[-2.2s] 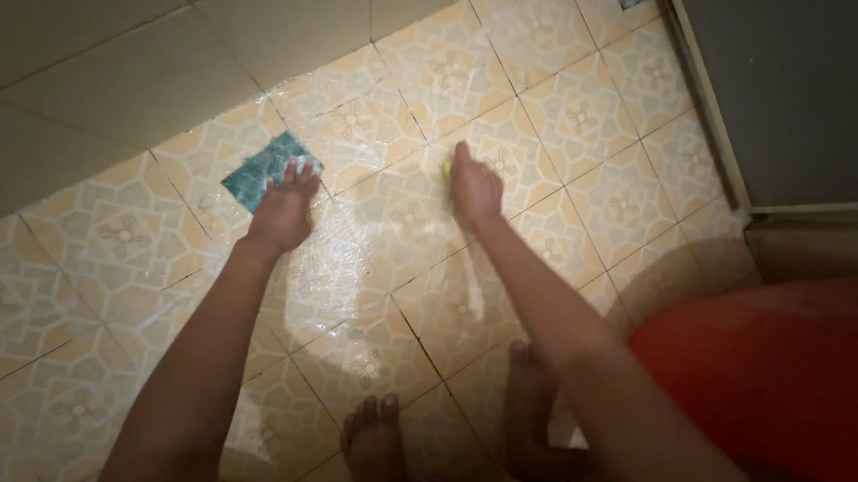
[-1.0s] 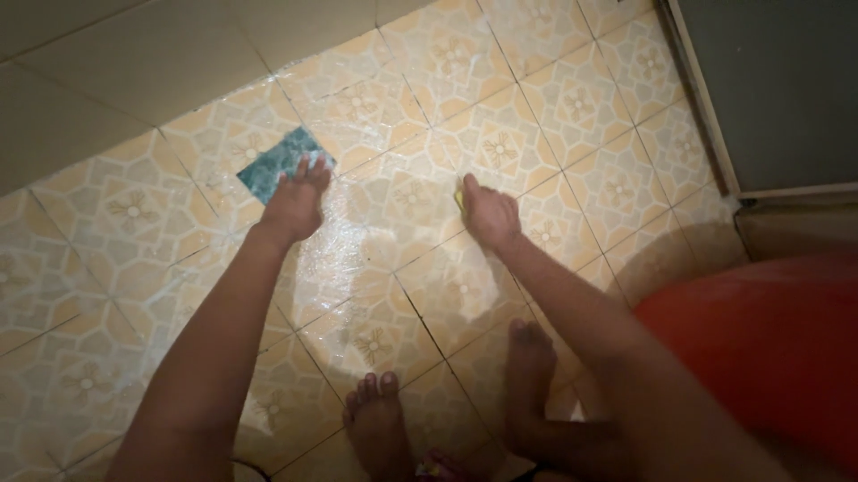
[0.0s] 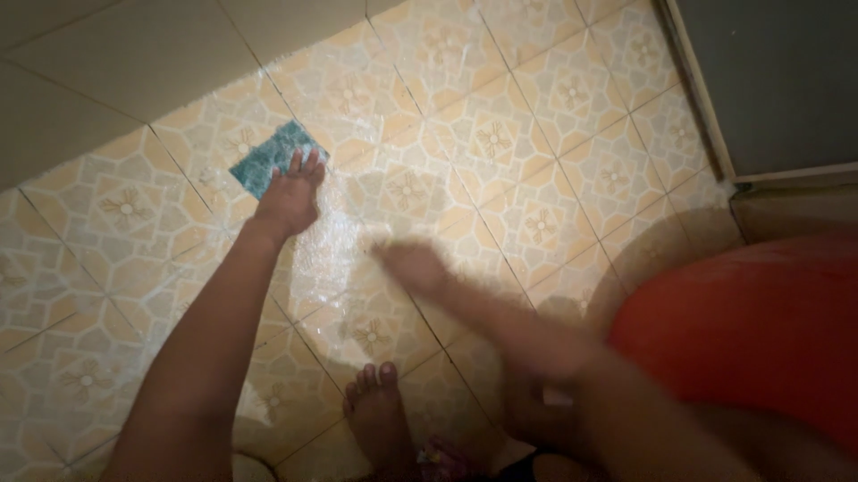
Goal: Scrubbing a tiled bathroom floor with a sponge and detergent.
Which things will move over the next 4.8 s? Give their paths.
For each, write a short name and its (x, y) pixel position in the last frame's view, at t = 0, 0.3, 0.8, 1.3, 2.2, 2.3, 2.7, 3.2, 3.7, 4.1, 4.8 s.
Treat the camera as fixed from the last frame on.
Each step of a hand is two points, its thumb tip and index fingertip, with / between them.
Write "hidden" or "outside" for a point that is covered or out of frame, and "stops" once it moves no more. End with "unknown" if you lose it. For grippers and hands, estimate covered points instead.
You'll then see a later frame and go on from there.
yellow scrub brush: (437, 225) (427, 230) (349, 198) (364, 184) (390, 159) (383, 168) (448, 190) (383, 241) (444, 163) (362, 233) (411, 149)
right hand: (380, 252)/(387, 247) (425, 232)/(417, 215) (343, 204)/(327, 184) (355, 221)/(342, 206) (382, 149)/(385, 142) (376, 159)/(379, 148) (445, 188)/(445, 182) (361, 239)/(378, 250) (447, 157)/(448, 149) (353, 242)/(346, 233) (413, 146)/(405, 124)

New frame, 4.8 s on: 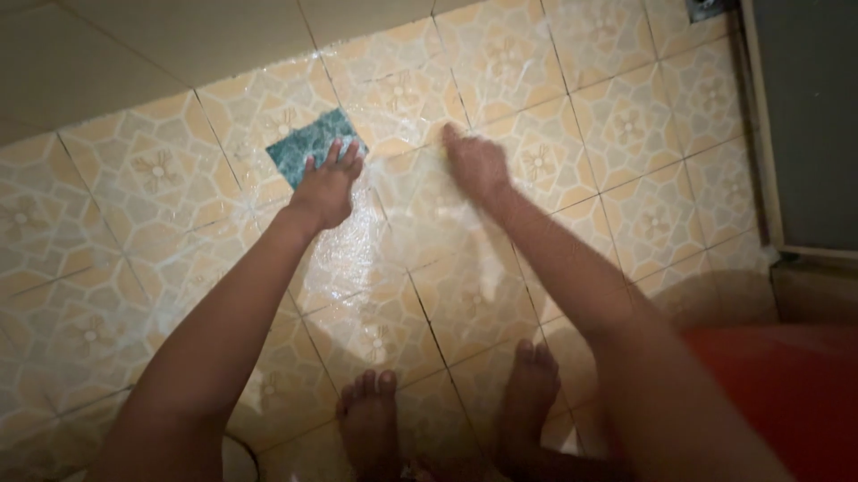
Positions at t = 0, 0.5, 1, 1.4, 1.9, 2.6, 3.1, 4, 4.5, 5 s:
green scouring pad: (316, 149) (315, 150) (317, 146) (314, 145) (315, 143) (318, 139) (307, 124) (312, 122) (314, 121) (338, 120)
yellow scrub brush: (454, 155) (434, 209) hidden hidden hidden hidden hidden (380, 193) (560, 117) (532, 140)
left hand: (339, 196)/(359, 158) (333, 197)/(358, 161) (335, 195)/(360, 157) (336, 202)/(358, 158) (336, 194)/(358, 159) (324, 182)/(360, 155) (322, 171)/(351, 137) (326, 171)/(356, 136) (331, 168)/(357, 139) (352, 173)/(380, 136)
right hand: (457, 153)/(453, 129) (427, 213)/(419, 195) (399, 237)/(388, 220) (434, 208)/(426, 173) (430, 169)/(424, 146) (383, 192)/(375, 167) (428, 144)/(422, 113) (372, 197)/(361, 178) (553, 107)/(570, 90) (537, 147)/(533, 120)

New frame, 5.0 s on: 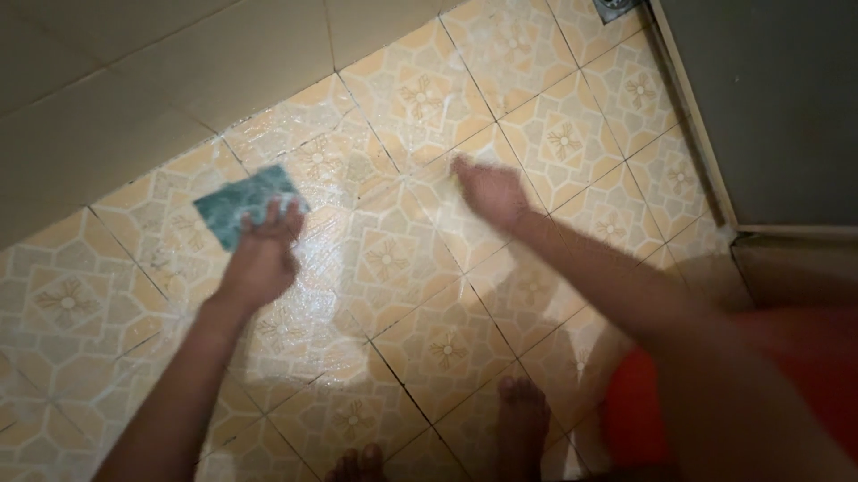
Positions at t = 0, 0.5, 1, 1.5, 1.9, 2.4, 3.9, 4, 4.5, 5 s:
green scouring pad: (251, 208) (408, 113) (420, 99) (472, 70) (512, 62) (482, 69) (457, 97) (465, 93) stops
yellow scrub brush: (463, 181) (463, 178) (478, 167) (497, 159) (512, 153) (488, 180) hidden (550, 164) (472, 215) (489, 186)
left hand: (280, 257)/(301, 211) (433, 163)/(444, 125) (430, 146)/(451, 118) (466, 111)/(494, 103) (521, 101)/(536, 91) (472, 110)/(501, 102) (440, 149)/(473, 137) (444, 144)/(477, 136) (452, 145)/(481, 136) (452, 142)/(483, 137)
right hand: (469, 188)/(460, 160) (455, 188)/(445, 172) (473, 178)/(463, 167) (495, 154)/(498, 138) (527, 147)/(529, 152) (503, 174)/(505, 178) (542, 178)/(563, 165) (556, 167)/(575, 156) (467, 207)/(470, 205) (490, 184)/(504, 170)

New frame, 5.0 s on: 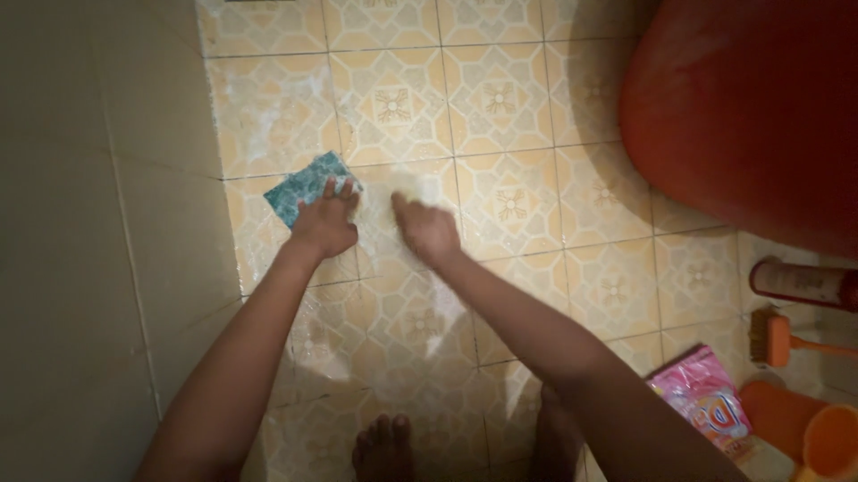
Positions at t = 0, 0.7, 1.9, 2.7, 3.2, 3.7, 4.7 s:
green scouring pad: (312, 191) (288, 163) (288, 161) (285, 164) (285, 164) (285, 162) (280, 156)
yellow scrub brush: (406, 217) (373, 146) (393, 190) (403, 253) (406, 291) (360, 227) (343, 260)
left hand: (351, 230)/(359, 193) (328, 198)/(331, 155) (328, 202)/(335, 157) (325, 202)/(334, 160) (327, 202)/(334, 158) (329, 198)/(332, 162) (321, 165)/(324, 146)
right hand: (404, 216)/(398, 194) (365, 145)/(358, 128) (393, 201)/(377, 180) (387, 225)/(408, 220) (392, 272)/(396, 295) (340, 199)/(350, 208) (318, 252)/(340, 262)

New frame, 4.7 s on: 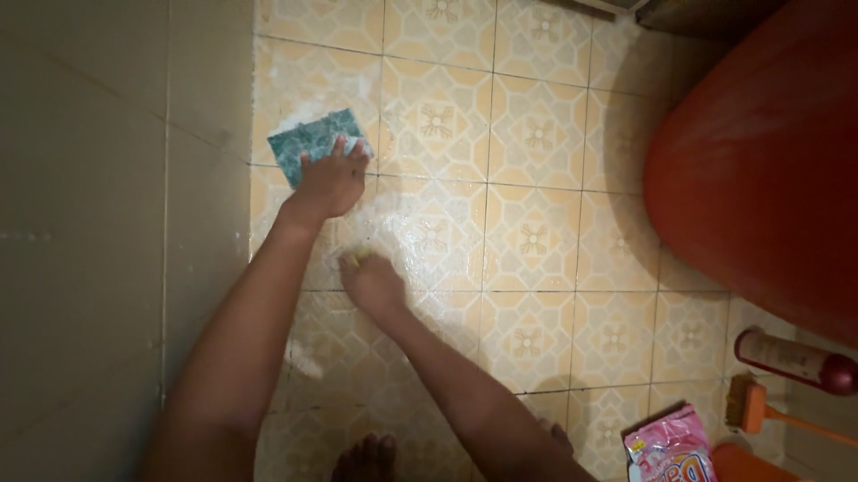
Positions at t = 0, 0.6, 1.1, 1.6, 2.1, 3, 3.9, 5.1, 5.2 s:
green scouring pad: (319, 149) (317, 149) (309, 137) (309, 129) (319, 141) (367, 181) (380, 142) (338, 83) (339, 81)
yellow scrub brush: (365, 266) (387, 247) (400, 277) (375, 173) (432, 285) (455, 296) (469, 228) (474, 145) (466, 186)
left hand: (360, 166)/(364, 146) (364, 165)/(361, 147) (356, 151)/(354, 133) (349, 174)/(356, 136) (356, 189)/(365, 146) (399, 235)/(409, 191) (408, 197)/(423, 156) (390, 135)/(384, 91) (389, 138)/(384, 95)
right hand: (342, 254)/(358, 267) (370, 228)/(381, 242) (385, 253)/(389, 266) (374, 128)/(371, 147) (441, 260)/(431, 291) (469, 266)/(453, 295) (479, 190)/(469, 221) (484, 96)/(474, 133) (472, 146)/(461, 182)

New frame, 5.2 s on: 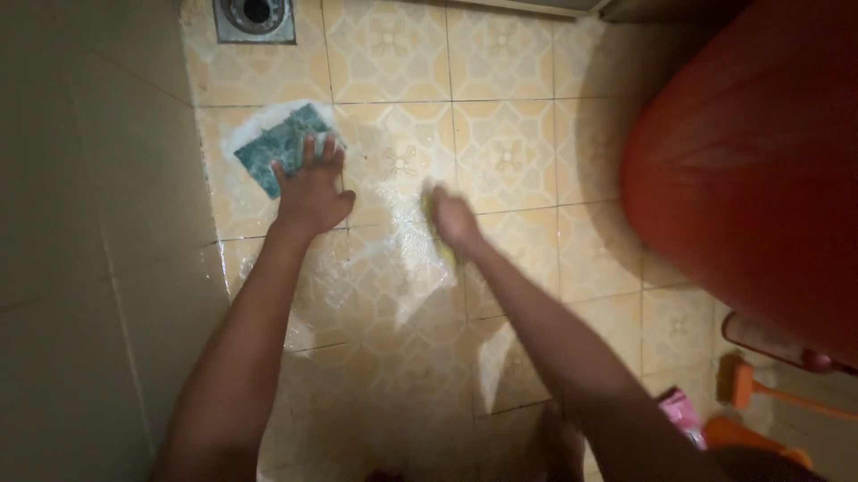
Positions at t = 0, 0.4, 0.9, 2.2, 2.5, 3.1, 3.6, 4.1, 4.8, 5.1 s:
green scouring pad: (290, 150) (288, 150) (307, 174) (272, 130) (269, 128) (268, 128) (270, 130) (269, 128) (262, 125) (258, 127)
yellow scrub brush: (438, 226) (418, 210) (420, 143) (395, 213) (375, 192) (386, 227) (372, 218) (357, 135) (352, 161) (396, 212)
left hand: (351, 199)/(340, 152) (348, 195)/(336, 147) (365, 212)/(353, 161) (320, 165)/(322, 118) (307, 162)/(322, 118) (303, 154)/(321, 116) (307, 162)/(321, 119) (307, 154)/(323, 122) (304, 140)/(302, 104) (299, 147)/(311, 112)
right hand: (440, 187)/(434, 222) (422, 165)/(417, 200) (400, 89)/(406, 129) (368, 189)/(382, 202) (341, 156)/(365, 182) (361, 209)/(384, 223) (340, 200)/(362, 212) (335, 72)/(347, 119) (314, 110)/(335, 142) (375, 189)/(395, 221)

